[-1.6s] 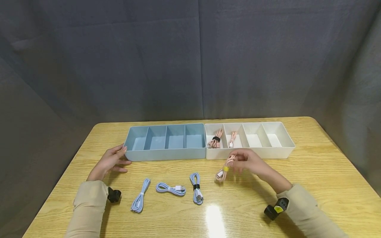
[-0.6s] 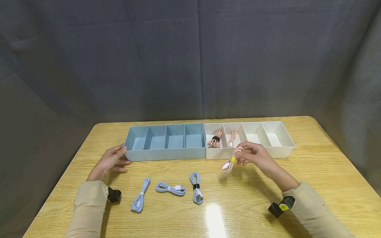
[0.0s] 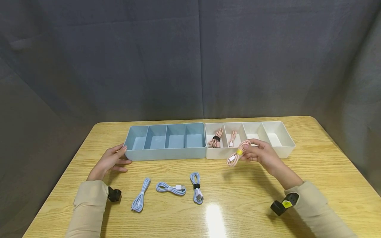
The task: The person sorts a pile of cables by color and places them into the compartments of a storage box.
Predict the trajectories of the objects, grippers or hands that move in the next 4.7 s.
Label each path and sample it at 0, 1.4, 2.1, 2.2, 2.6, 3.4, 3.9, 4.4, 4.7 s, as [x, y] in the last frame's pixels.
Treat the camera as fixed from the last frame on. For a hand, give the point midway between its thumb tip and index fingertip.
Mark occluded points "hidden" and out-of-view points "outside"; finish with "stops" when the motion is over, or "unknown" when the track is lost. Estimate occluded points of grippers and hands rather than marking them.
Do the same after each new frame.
pink cable with yellow tie: [239, 153] [253, 137] [259, 131] [259, 131] [262, 130] [253, 139] stops
right hand: [240, 144] [253, 131] [259, 125] [259, 124] [261, 124] [261, 126] [263, 126] [262, 128] [261, 129]

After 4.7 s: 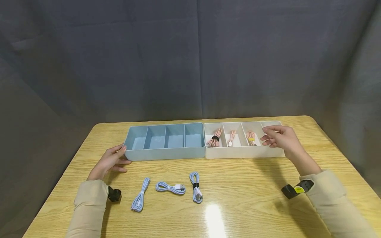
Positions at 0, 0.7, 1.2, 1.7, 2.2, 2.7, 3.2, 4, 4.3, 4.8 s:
right hand: [259, 129] [250, 135] [238, 142] [227, 148] [216, 154] [209, 158] [204, 161] [197, 166] [194, 169] [194, 174]

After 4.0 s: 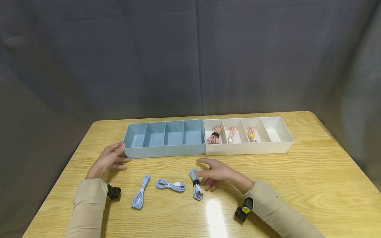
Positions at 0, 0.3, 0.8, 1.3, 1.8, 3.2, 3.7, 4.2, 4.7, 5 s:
blue cable with black tie: [196, 184] [196, 184] [196, 186] [196, 186] [197, 185] [196, 176] [196, 172] [195, 162] [195, 152] [195, 147]
right hand: [197, 164] [194, 167] [194, 172] [196, 172] [195, 171] [197, 160] [197, 156] [197, 148] [199, 139] [199, 134]

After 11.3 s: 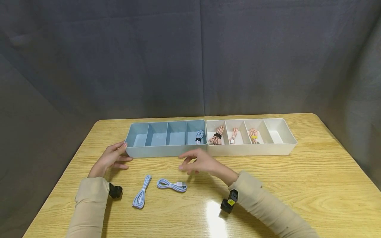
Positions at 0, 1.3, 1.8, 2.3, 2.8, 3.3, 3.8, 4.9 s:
blue cable with white plug: [172, 186] [172, 186] [172, 186] [172, 185] [172, 184] [171, 182] [172, 176] [172, 152]
right hand: [181, 161] [179, 174] [180, 179] [181, 183] [182, 183] [182, 182] [182, 177] [182, 158]

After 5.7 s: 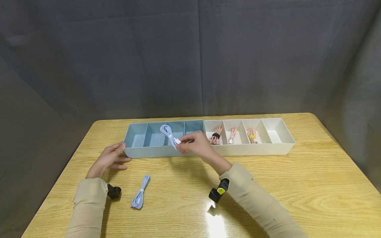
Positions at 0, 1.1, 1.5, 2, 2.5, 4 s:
right hand: [179, 144] [179, 136] [181, 135] [179, 135] [176, 139] [155, 166]

